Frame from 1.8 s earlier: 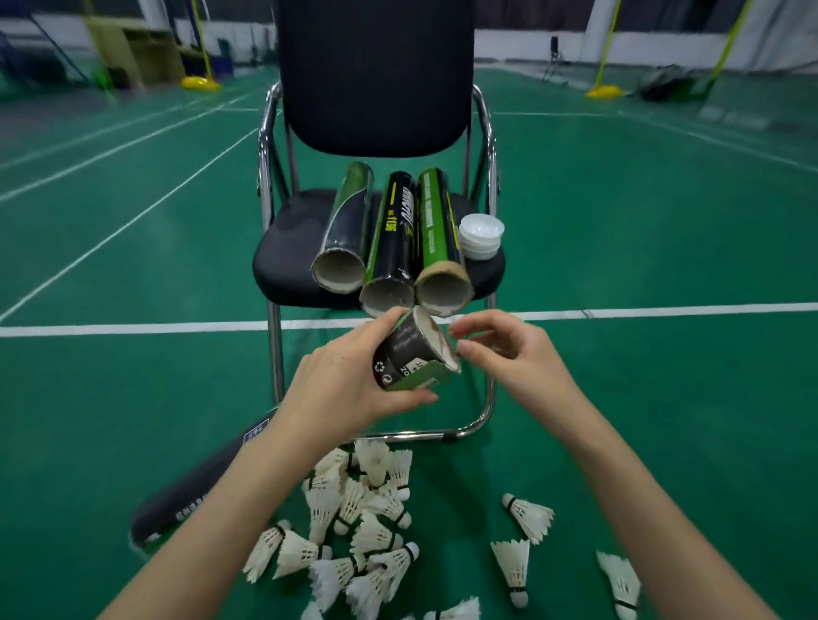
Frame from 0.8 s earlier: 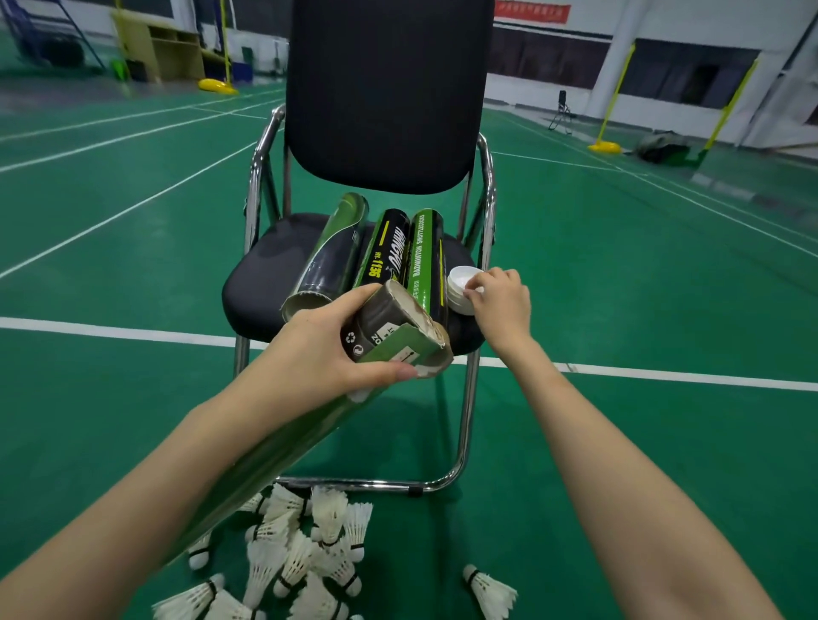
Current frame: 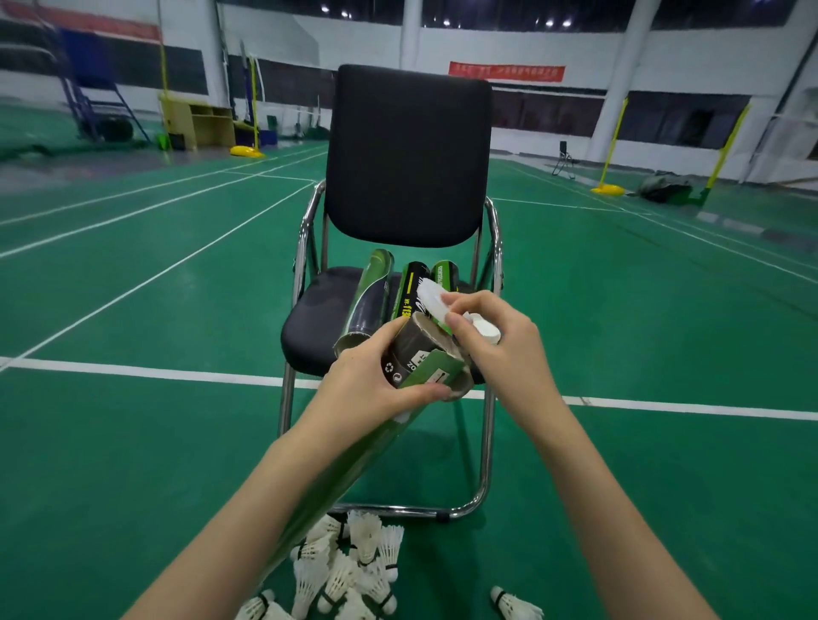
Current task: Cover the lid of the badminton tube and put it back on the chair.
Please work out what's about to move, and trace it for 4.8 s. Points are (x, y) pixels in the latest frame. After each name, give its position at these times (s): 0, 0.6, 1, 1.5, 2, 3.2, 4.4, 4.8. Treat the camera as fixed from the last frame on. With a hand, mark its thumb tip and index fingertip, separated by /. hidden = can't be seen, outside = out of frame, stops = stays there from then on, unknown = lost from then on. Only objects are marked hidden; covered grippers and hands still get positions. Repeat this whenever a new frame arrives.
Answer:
green and black shuttlecock tube: (355, 454) (291, 584) (313, 576) (314, 583) (311, 600) outside (272, 368) (273, 330)
white plastic tube lid: (435, 303) (413, 382) (430, 397) (426, 404) (422, 405) (412, 397) (402, 344) (341, 360)
left hand: (457, 394)/(427, 320) (434, 448)/(413, 369) (445, 456)/(424, 374) (437, 462)/(420, 378) (434, 460)/(413, 354) (440, 443)/(414, 376) (399, 386)/(397, 254) (340, 375)/(343, 296)
right hand: (447, 314)/(446, 322) (423, 396)/(410, 371) (418, 433)/(411, 391) (418, 443)/(413, 377) (420, 430)/(406, 371) (419, 410)/(428, 405) (413, 329)/(397, 304) (349, 353)/(363, 300)

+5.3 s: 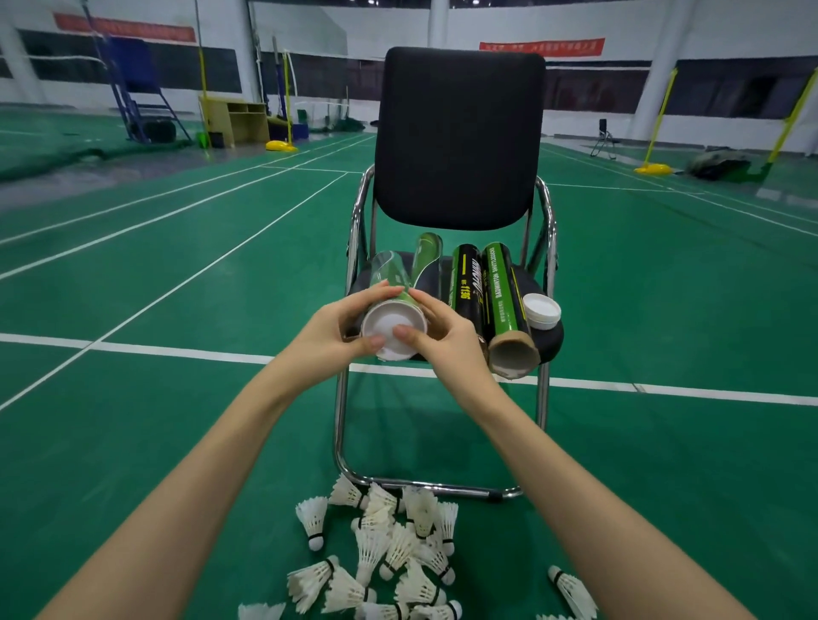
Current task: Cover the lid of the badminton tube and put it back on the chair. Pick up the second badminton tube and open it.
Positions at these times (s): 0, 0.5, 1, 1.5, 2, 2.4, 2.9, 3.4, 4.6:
green GO SPORT shuttlecock tube: (428, 266) (422, 283) (416, 286) (421, 284) (427, 277) (459, 274) (509, 250) (481, 275) (335, 558)
white plastic tube lid: (394, 330) (382, 317) (373, 328) (382, 325) stops
left hand: (388, 341)/(403, 288) (369, 326)/(398, 288) (351, 319)/(388, 305) (364, 325)/(393, 293) (417, 333)/(410, 275) (467, 322)/(454, 257) (526, 312)/(532, 226) (544, 357)/(575, 253) (406, 595)/(421, 509)
right hand: (394, 332)/(407, 290) (418, 322)/(419, 296) (421, 313)/(419, 284) (431, 310)/(423, 298) (438, 286)/(431, 278) (487, 281)/(483, 258) (562, 275)/(564, 246) (593, 324)/(564, 284) (456, 562)/(451, 547)

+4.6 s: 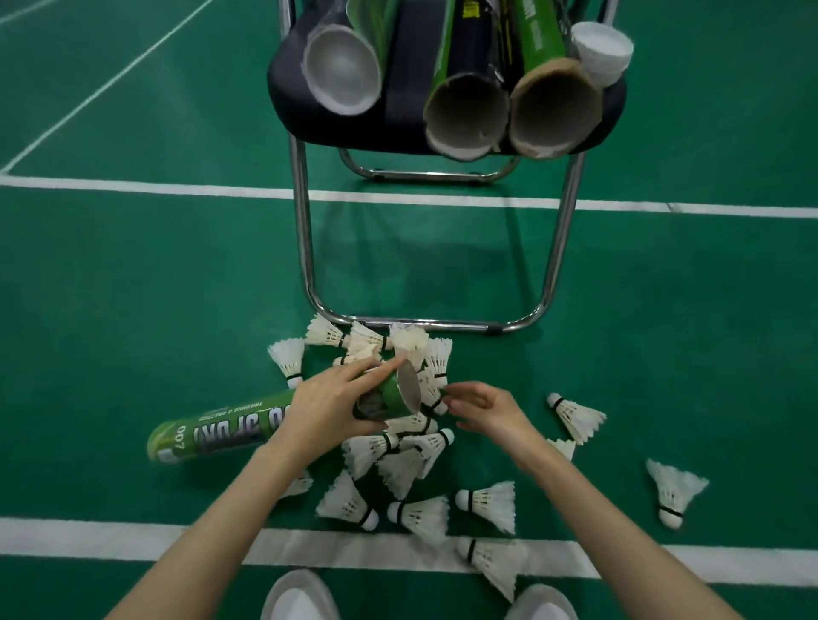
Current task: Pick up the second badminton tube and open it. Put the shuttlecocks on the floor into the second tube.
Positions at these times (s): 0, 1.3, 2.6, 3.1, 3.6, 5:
green GO SPORT shuttlecock tube: (281, 417) (271, 452) (274, 466) (282, 467) (290, 465) (287, 457)
white feather shuttlecock: (431, 392) (430, 397) (418, 409) hidden hidden hidden
white feather shuttlecock: (438, 359) (438, 359) (438, 359) (438, 359) (438, 359) (431, 395)
left hand: (389, 437)/(404, 351) (394, 429)/(390, 359) (401, 463)/(403, 391) (404, 468)/(411, 397) (411, 466)/(414, 392) (408, 449)/(400, 380)
right hand: (447, 403)/(441, 387) (436, 384)/(432, 375) (409, 426)/(408, 419) (398, 443)/(393, 433) (475, 396)/(473, 388) (432, 409)/(432, 408)

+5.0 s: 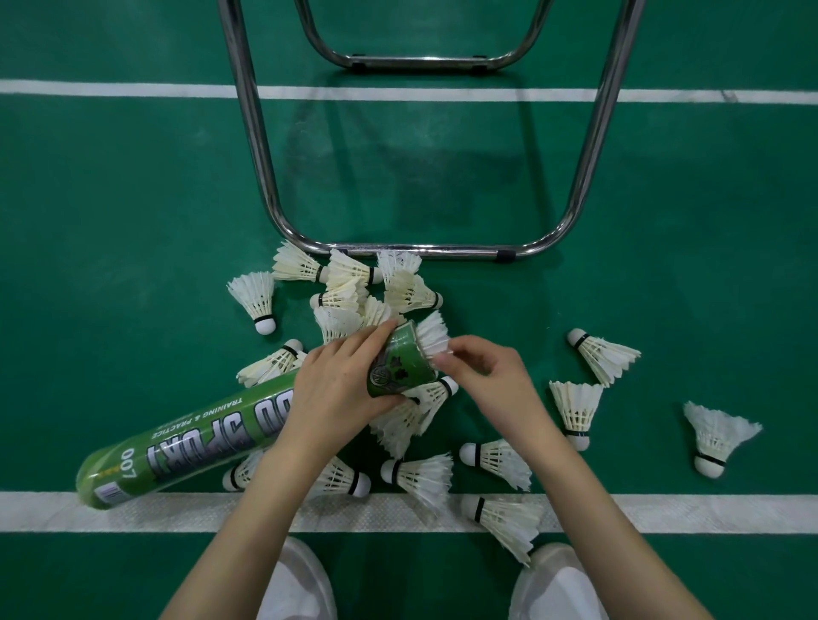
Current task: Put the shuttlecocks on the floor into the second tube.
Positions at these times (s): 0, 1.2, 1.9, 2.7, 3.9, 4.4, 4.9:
green GO SPORT shuttlecock tube: (252, 418) (270, 423) (276, 424) (272, 419) (356, 412) (370, 410) (358, 405)
white feather shuttlecock: (603, 354) (607, 357) (592, 336) (445, 354) hidden hidden hidden
white feather shuttlecock: (717, 437) (717, 437) (717, 437) (717, 437) (717, 437) (718, 442) (672, 382)
left hand: (404, 401)/(391, 319) (419, 416)/(414, 332) (421, 416)/(416, 331) (419, 409)/(413, 326) (492, 436)/(505, 351) (512, 441)/(529, 360) (503, 430)/(518, 351)
right hand: (433, 354)/(433, 353) (616, 370)/(626, 361) (602, 342)/(601, 343) (423, 381)/(423, 363) (679, 406)/(678, 395) (716, 433)/(717, 412) (681, 379)/(693, 387)

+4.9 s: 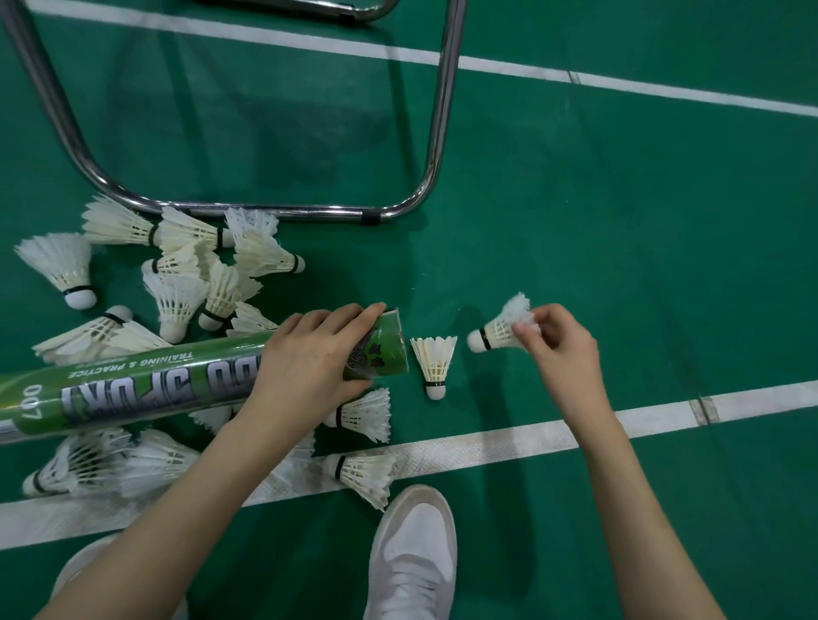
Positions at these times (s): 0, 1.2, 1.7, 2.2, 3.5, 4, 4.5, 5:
green GO SPORT shuttlecock tube: (189, 377) (36, 408) (52, 409) (61, 418) (71, 415) (72, 415) (57, 418) (76, 433)
white feather shuttlecock: (502, 326) (244, 316) hidden hidden hidden hidden hidden hidden
white feather shuttlecock: (435, 364) (435, 364) (435, 364) (435, 366) (304, 334) hidden hidden hidden
left hand: (360, 387)/(370, 308) (244, 377)/(233, 293) (245, 387)/(247, 305) (261, 399)/(258, 316) (270, 402)/(268, 315) (272, 398)/(267, 314) (265, 399)/(260, 316) (272, 429)/(273, 340)
right hand: (513, 324)/(521, 330) (238, 351)/(238, 330) (220, 370)/(227, 347) (407, 339)/(407, 319) (298, 347)/(299, 344) (257, 366)/(264, 344) (278, 364)/(277, 347) (375, 403)/(383, 394)

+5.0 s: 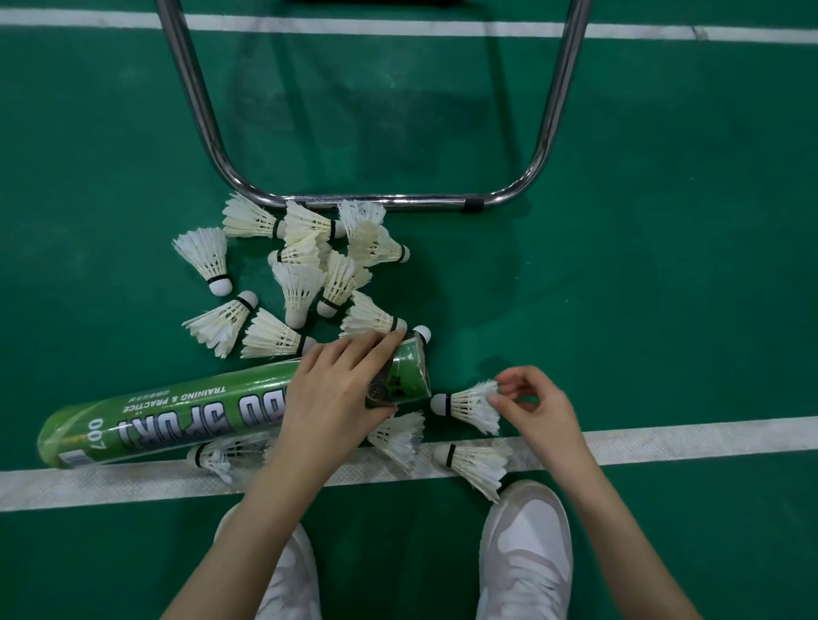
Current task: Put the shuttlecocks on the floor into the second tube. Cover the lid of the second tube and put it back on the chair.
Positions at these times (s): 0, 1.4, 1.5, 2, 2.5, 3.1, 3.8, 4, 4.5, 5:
green GO SPORT shuttlecock tube: (234, 405) (239, 402) (237, 401) (237, 401) (239, 401) (243, 395) (229, 378) (232, 344) (167, 223) hidden
white feather shuttlecock: (468, 405) (434, 342) (431, 342) hidden hidden hidden hidden hidden hidden hidden
left hand: (388, 413)/(392, 328) (393, 409)/(394, 324) (395, 408)/(394, 324) (393, 401)/(394, 323) (389, 396)/(393, 320) (399, 390)/(398, 316) (392, 363)/(385, 273) (400, 339)/(388, 233) (421, 209)/outside unknown
right hand: (486, 395)/(494, 386) (427, 356)/(434, 349) (423, 357)/(431, 349) (396, 374)/(401, 358) (379, 377)/(382, 367) (388, 369)/(389, 359) (436, 312)/(428, 317) (449, 291)/(442, 287) (483, 108)/(480, 97) unknown

